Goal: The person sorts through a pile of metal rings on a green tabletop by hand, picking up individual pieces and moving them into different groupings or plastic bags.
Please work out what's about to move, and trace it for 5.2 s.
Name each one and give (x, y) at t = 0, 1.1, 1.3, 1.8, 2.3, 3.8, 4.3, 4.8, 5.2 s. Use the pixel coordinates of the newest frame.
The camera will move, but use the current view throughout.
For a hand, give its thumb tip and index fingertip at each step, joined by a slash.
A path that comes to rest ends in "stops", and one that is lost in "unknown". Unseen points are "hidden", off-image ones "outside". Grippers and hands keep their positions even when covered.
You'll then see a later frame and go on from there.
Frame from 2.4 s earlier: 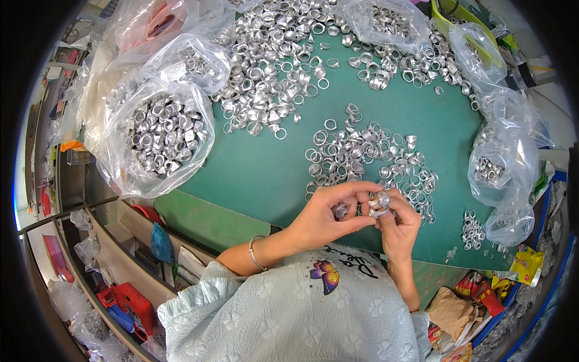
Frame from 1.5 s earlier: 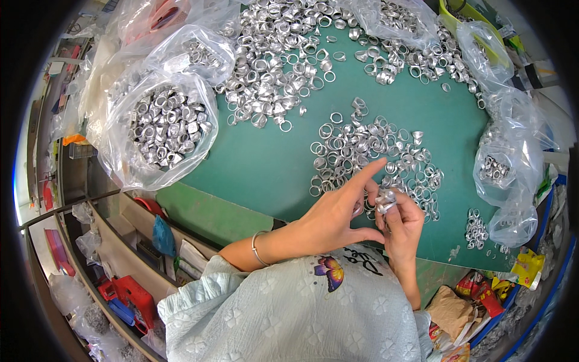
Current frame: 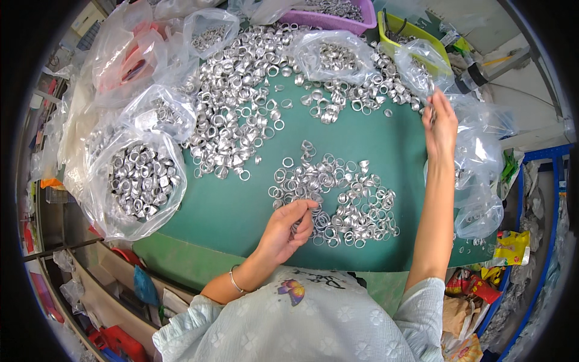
silver ring: hidden (338, 195) (334, 214) (327, 223) (324, 230) hidden hidden hidden hidden
left hand: (301, 203)/(313, 207) (311, 216)/(316, 202) (327, 224)/(329, 203) (317, 221)/(328, 219) (319, 224)/(329, 222) (193, 137)/(189, 122) (310, 220)/(323, 212) (328, 226)/(330, 206) (328, 234)/(333, 216)
right hand: (431, 99)/(427, 93) (345, 196)/(344, 194) (342, 212)/(333, 210) (344, 221)/(335, 222) (344, 223)/(336, 224) (364, 192)/(360, 190) (334, 184)/(339, 180) (346, 216)/(336, 212) (340, 225)/(330, 217)

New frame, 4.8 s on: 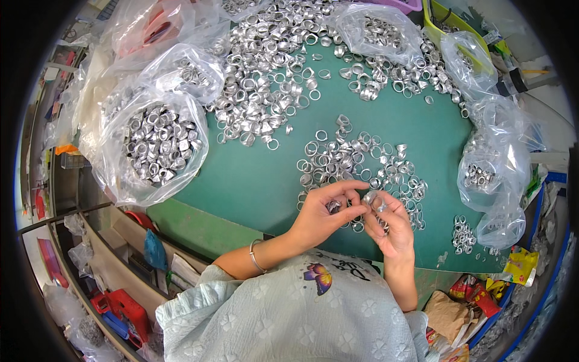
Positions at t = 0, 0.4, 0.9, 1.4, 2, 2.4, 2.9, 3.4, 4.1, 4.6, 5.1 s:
bunch of silver rings: (333, 206) (330, 217) (338, 223) (324, 201) (327, 217) (326, 212) (319, 210) (318, 208) (338, 213) (334, 215) (332, 214)
handful of silver rings: (380, 213) (375, 219) (372, 218) (385, 221) (377, 227) (377, 229) (379, 228) (376, 224) (381, 222) (376, 225) (376, 233)
left hand: (360, 210)/(365, 189) (360, 219)/(368, 201) (363, 223)/(366, 208) (347, 202)/(350, 198) (357, 228)/(356, 218) (355, 220)/(352, 214) (348, 215)/(347, 210) (346, 212)/(345, 210) (364, 215)/(366, 216) (357, 217)/(358, 206) (358, 218)/(362, 209)
right hand: (379, 202)/(370, 196) (372, 211)/(363, 201) (369, 209)/(367, 199) (393, 195)/(378, 192) (369, 213)/(361, 203) (383, 202)/(364, 197) (384, 204)/(372, 183) (378, 202)/(373, 189) (369, 207)/(371, 185) (385, 201)/(377, 194) (384, 207)/(372, 205)

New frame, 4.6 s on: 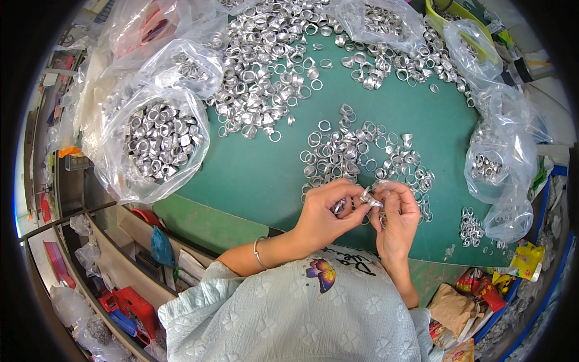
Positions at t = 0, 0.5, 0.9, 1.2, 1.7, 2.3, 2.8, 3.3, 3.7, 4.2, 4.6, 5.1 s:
bunch of silver rings: (339, 207) (337, 206) (332, 202) (332, 204) (336, 210) (327, 201) (334, 202) (333, 197) (331, 204) (338, 207) (336, 201) (340, 203)
handful of silver rings: (383, 217) (382, 226) (383, 230) (385, 230) (382, 228) (405, 172) (399, 187) (391, 204) (392, 211) (371, 216) (433, 157) (419, 168)
left hand: (363, 209)/(364, 198) (364, 211)/(368, 200) (359, 205)/(369, 202) (360, 207)/(369, 204) (361, 222)/(365, 214) (355, 198)/(362, 194) (358, 200)/(362, 194) (363, 205)/(368, 181) (362, 211)/(370, 187) (358, 200)/(371, 183) (356, 197)/(366, 180) (360, 201)/(370, 183)
right hand: (392, 193)/(384, 186) (390, 198)/(378, 197) (387, 200)/(375, 186) (385, 203)/(373, 188) (377, 207)/(370, 197) (390, 161)/(390, 162) (381, 146)/(384, 145) (368, 203)/(371, 198) (366, 211)/(371, 204) (375, 199)/(370, 185) (416, 147)/(424, 136) (409, 161)/(407, 158)

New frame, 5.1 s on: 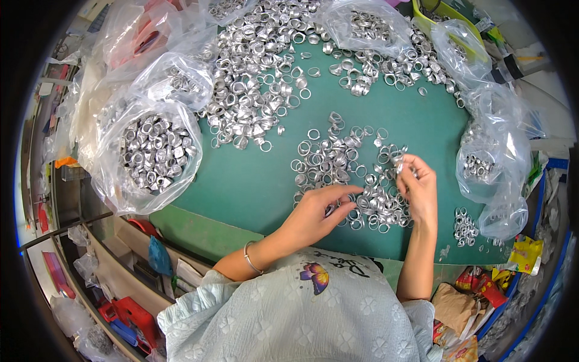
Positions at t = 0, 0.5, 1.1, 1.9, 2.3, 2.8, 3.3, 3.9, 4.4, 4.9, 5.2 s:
bunch of silver rings: (330, 209) (330, 200) hidden hidden hidden hidden hidden hidden hidden hidden (369, 141)
handful of silver rings: (409, 172) (378, 219) (377, 226) (374, 216) (377, 214) (376, 221) (378, 221) (383, 215) (387, 206) (389, 197) (397, 202)
silver ring: (398, 165) (363, 195) (353, 201) (353, 202) (357, 202) (365, 200) (366, 197) (361, 187) (343, 120) hidden hidden
left hand: (351, 207)/(359, 188) (356, 196)/(364, 186) (349, 197)/(362, 191) (348, 201)/(359, 189) (351, 202)/(361, 194) (352, 198)/(360, 193) (351, 194)/(361, 196) (347, 181)/(357, 186) (334, 124)/(344, 126) outside (399, 152)/(410, 137)
right hand: (399, 165)/(396, 162) (371, 200)/(364, 198) (375, 205)/(367, 204) (360, 215)/(359, 200) (362, 212)/(361, 201) (372, 207)/(367, 199) (374, 203)/(370, 195) (379, 199)/(376, 189) (384, 190)/(380, 184) (387, 182)/(384, 175) (397, 184)/(392, 179)

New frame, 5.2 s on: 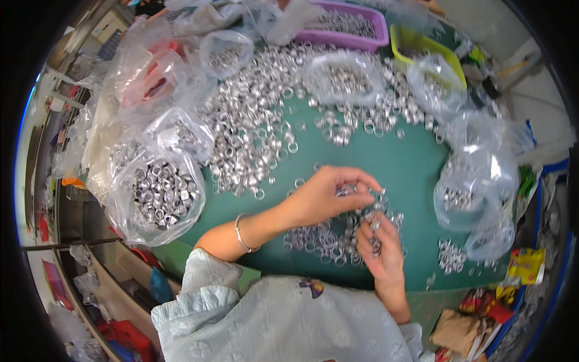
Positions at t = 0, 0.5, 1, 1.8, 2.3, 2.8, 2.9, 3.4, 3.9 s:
bunch of silver rings: (345, 190) (330, 246) (326, 246) (316, 244) (321, 244) (313, 239) (316, 240) (322, 236) hidden
handful of silver rings: (375, 240) (362, 264) (366, 261) (360, 251) (361, 253) (397, 233) (394, 216) (392, 217) hidden
left hand: (371, 198)/(381, 183) (355, 258)/(368, 238) (351, 258)/(360, 239) (343, 252)/(350, 234) (348, 254)/(355, 235) (335, 238)/(342, 226) (337, 238)/(343, 228) (344, 234)/(349, 219) (326, 224)/(332, 216)
right hand: (375, 224)/(370, 220) (362, 241)/(354, 237) (375, 237)/(360, 239) (375, 232)/(358, 228) (374, 233)/(356, 228) (380, 225)/(379, 223) (381, 210)/(384, 204) (376, 213)/(377, 211) (346, 232)/(352, 226)

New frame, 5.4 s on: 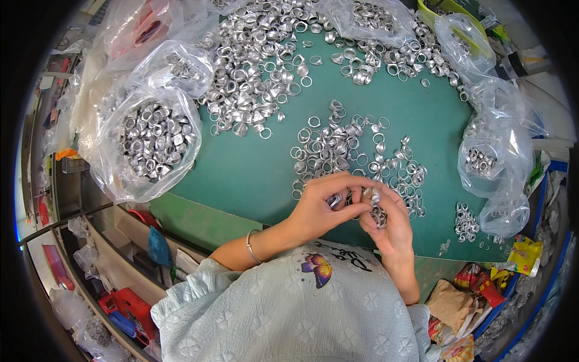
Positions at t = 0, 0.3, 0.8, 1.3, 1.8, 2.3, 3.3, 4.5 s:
bunch of silver rings: (337, 200) (334, 202) (321, 194) (334, 196) (332, 206) (333, 209) (327, 188) (336, 207)
handful of silver rings: (378, 215) (374, 217) (379, 214) (385, 211) (389, 211) (384, 215) (392, 129) (382, 202)
left hand: (363, 207)/(371, 185) (362, 207)/(368, 186) (328, 171)/(340, 188) (359, 208)/(365, 192) (357, 220)/(369, 196) (356, 220)/(370, 198) (352, 187)/(358, 181) (359, 212)/(367, 182)
right hand: (375, 190)/(368, 192) (372, 192)/(367, 197) (364, 173)/(370, 168) (366, 193)/(372, 183) (372, 204)/(371, 197) (367, 210)/(364, 206) (389, 130)/(390, 124) (363, 208)/(369, 199)

